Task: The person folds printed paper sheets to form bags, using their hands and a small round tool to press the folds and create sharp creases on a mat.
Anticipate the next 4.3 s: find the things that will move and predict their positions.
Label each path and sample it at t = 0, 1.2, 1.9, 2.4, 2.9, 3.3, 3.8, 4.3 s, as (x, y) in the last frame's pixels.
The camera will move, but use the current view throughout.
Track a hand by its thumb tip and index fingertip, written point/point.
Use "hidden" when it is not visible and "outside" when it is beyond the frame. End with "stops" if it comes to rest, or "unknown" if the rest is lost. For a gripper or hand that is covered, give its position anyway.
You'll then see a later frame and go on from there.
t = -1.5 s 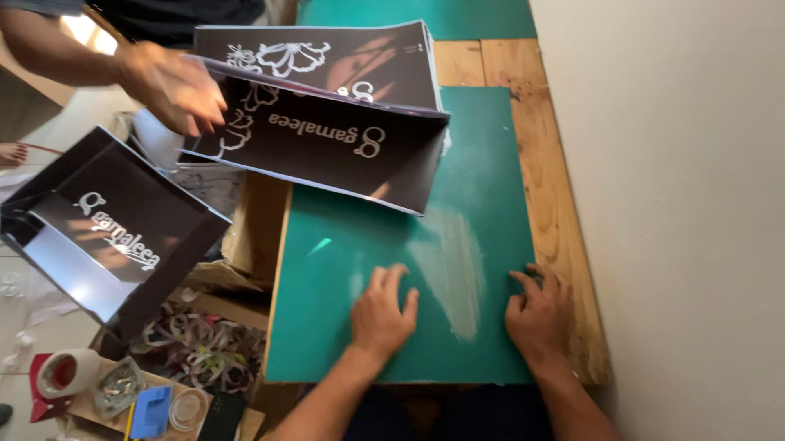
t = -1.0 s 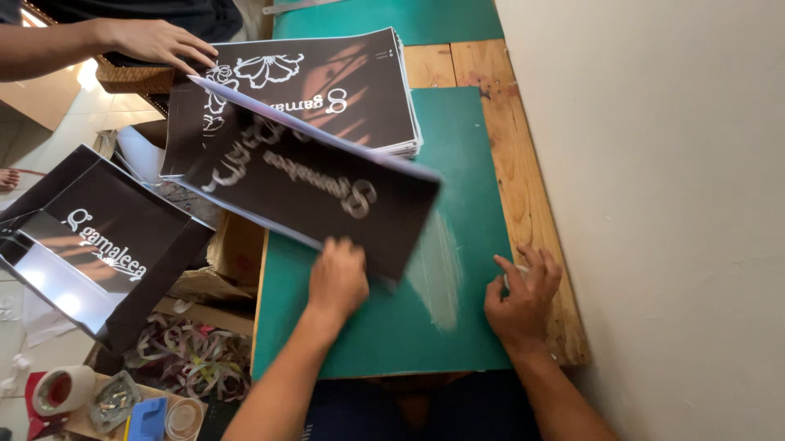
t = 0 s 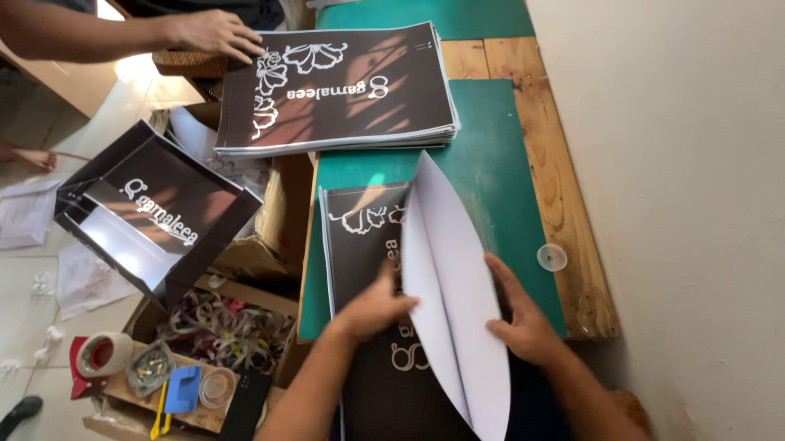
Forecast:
dark brown printed paper bag: (411, 306) (421, 320) (425, 306) (427, 305) (427, 309) (425, 316) stops
left hand: (418, 296)/(394, 246) (403, 214)/(400, 202) (439, 245)/(436, 207) (441, 241)/(438, 205) (439, 247)/(435, 208) (439, 246)/(436, 208) (440, 248)/(435, 210) (441, 248)/(430, 196)
right hand: (487, 325)/(487, 254) (404, 260)/(430, 223) (462, 271)/(445, 246) (467, 245)/(449, 224) (468, 253)/(454, 223) (451, 195)/(440, 178) (484, 210)/(481, 182) (447, 172)/(444, 155)

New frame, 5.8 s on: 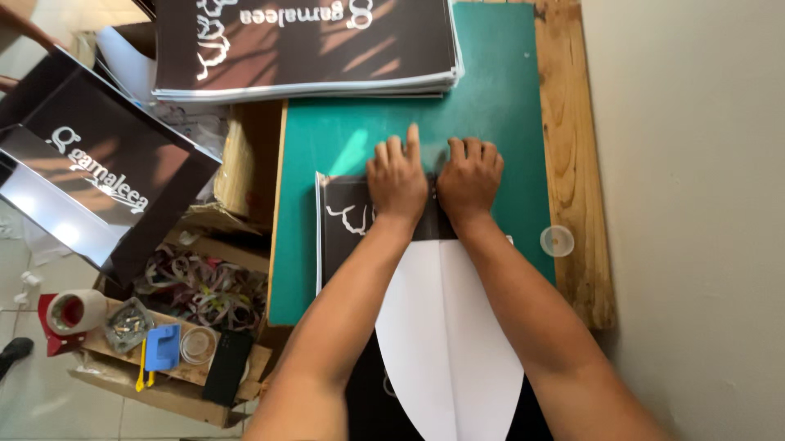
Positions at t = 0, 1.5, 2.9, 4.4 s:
dark brown printed paper bag: (423, 306) (412, 329) (442, 319) (436, 311)
left hand: (408, 152)/(410, 122) (366, 206)/(364, 190) (417, 408)/(397, 376) outside
right hand: (454, 154)/(452, 138) (498, 369)/(517, 371) (403, 198)/(387, 184) (390, 228)/(398, 213)

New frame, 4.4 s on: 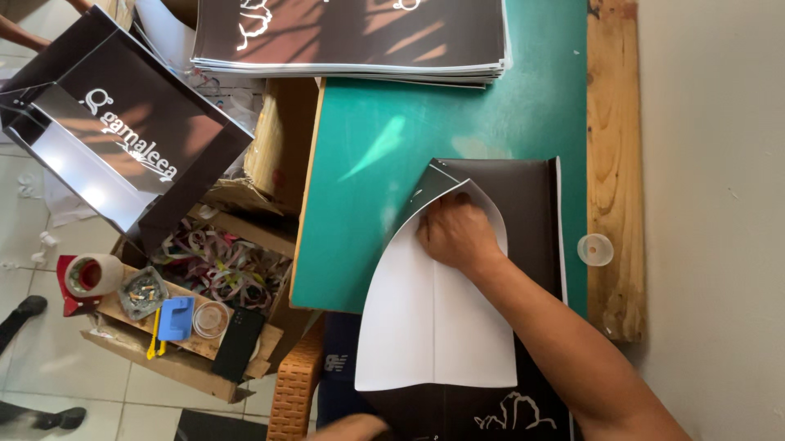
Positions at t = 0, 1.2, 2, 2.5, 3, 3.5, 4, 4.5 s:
dark brown printed paper bag: (466, 306) (468, 289) (466, 287) (467, 291) (464, 292) (466, 293) (462, 293) (462, 284)
left hand: outside/(404, 434) (415, 210)/(445, 154) (433, 214)/(437, 161) (433, 213)/(436, 164) (440, 211)/(439, 160) (440, 217)/(436, 161) (425, 155)/(424, 111) (364, 187)/(353, 145)
right hand: (426, 218)/(434, 204) (435, 224)/(435, 204) (481, 214)/(454, 189) (479, 215)/(453, 191) (449, 135)/(447, 129) (486, 175)/(483, 160) (457, 130)/(453, 122) (459, 128)/(455, 117)

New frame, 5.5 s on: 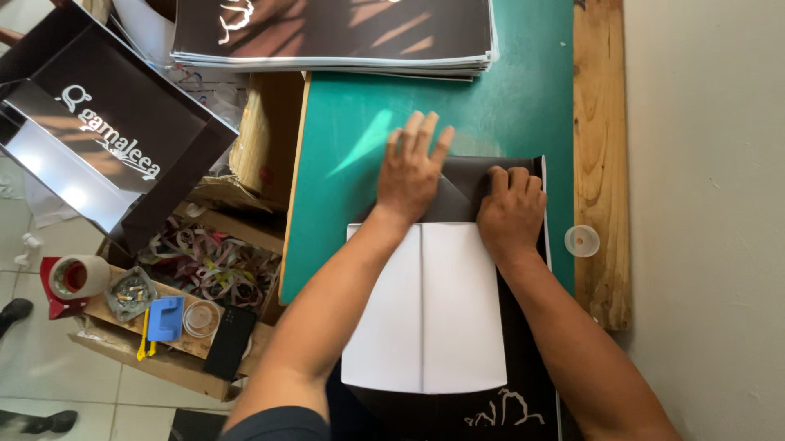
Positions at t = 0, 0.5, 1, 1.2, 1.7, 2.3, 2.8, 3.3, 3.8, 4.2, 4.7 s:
dark brown printed paper bag: (451, 296) (453, 295) (449, 275) (442, 255) (433, 244) (442, 234) (439, 242) (433, 247) (426, 238) (445, 211) (443, 193)
small round clear plastic tool: (581, 241) (581, 241) (581, 241) (582, 241) (582, 231) (382, 109) (391, 124) (572, 218) (604, 238) stops
left hand: (435, 153)/(448, 126) (339, 195)/(343, 155) (428, 265)/(406, 191) (413, 247)/(366, 184) (405, 238)/(338, 201) (411, 233)/(346, 199) (408, 233)/(342, 199) (402, 234)/(336, 198) (393, 231)/(321, 200) (377, 317)/(365, 237) (366, 263)/(359, 261)
right hand: (496, 194)/(494, 170) (492, 192)/(491, 167) (539, 226)/(534, 199) (581, 258)/(580, 223) (576, 240)/(570, 225) (362, 149)/(372, 105) (379, 157)/(381, 122) (565, 234)/(564, 217) (514, 325)/(541, 281) (552, 284)/(532, 250) (515, 256)/(526, 258)

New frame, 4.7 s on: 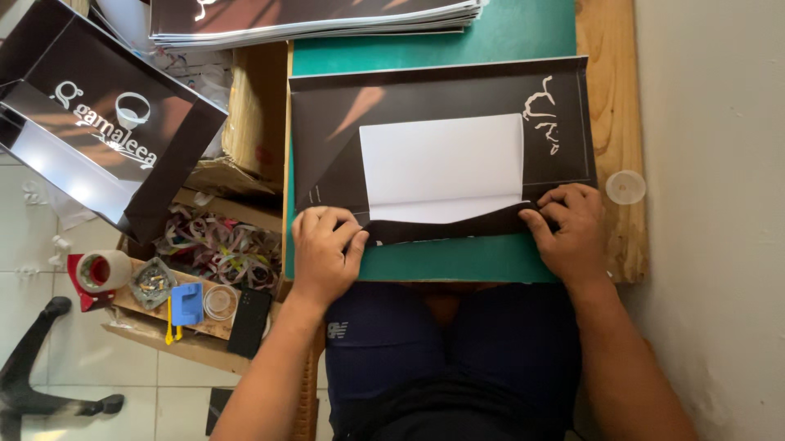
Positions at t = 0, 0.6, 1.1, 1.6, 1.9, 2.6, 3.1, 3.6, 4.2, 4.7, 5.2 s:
left hand: (367, 234)/(361, 233) (363, 224)/(358, 233) (365, 227)/(355, 235) (389, 224)/(385, 209) (455, 258)/(427, 197) (450, 245)/(442, 198) (455, 240)/(438, 188) (454, 249)/(437, 196) (440, 245)/(392, 199) (423, 250)/(378, 198) (451, 224)/(358, 195)
right hand: (525, 214)/(537, 214) (528, 216)/(536, 220) (529, 215)/(542, 223) (517, 205)/(537, 203) (503, 217)/(507, 201) (461, 242)/(470, 193) (462, 243)/(470, 196) (459, 255)/(468, 204) (458, 253)/(475, 201) (459, 250)/(477, 199) (459, 240)/(513, 189)

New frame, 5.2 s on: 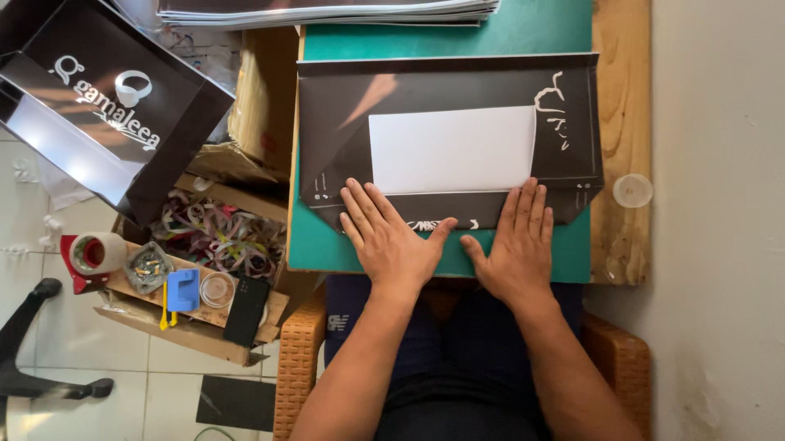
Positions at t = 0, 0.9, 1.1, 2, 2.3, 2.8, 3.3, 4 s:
dark brown printed paper bag: (450, 145) (447, 151) (447, 148) (414, 236) (450, 255) (446, 264) (438, 247) (434, 242)
left hand: (455, 220)/(363, 186) (359, 227)/(265, 194) (354, 227)/(279, 174) (476, 330)/(447, 275) (331, 218)/(351, 182) (359, 244)/(351, 241) (439, 267)/(418, 205) (439, 260)/(411, 202)
right hand: (462, 236)/(519, 188) (537, 218)/(598, 184) (566, 218)/(608, 180) (516, 290)/(508, 274) (564, 247)/(555, 226) (537, 230)/(547, 228) (465, 243)/(468, 203) (460, 244)/(467, 201)

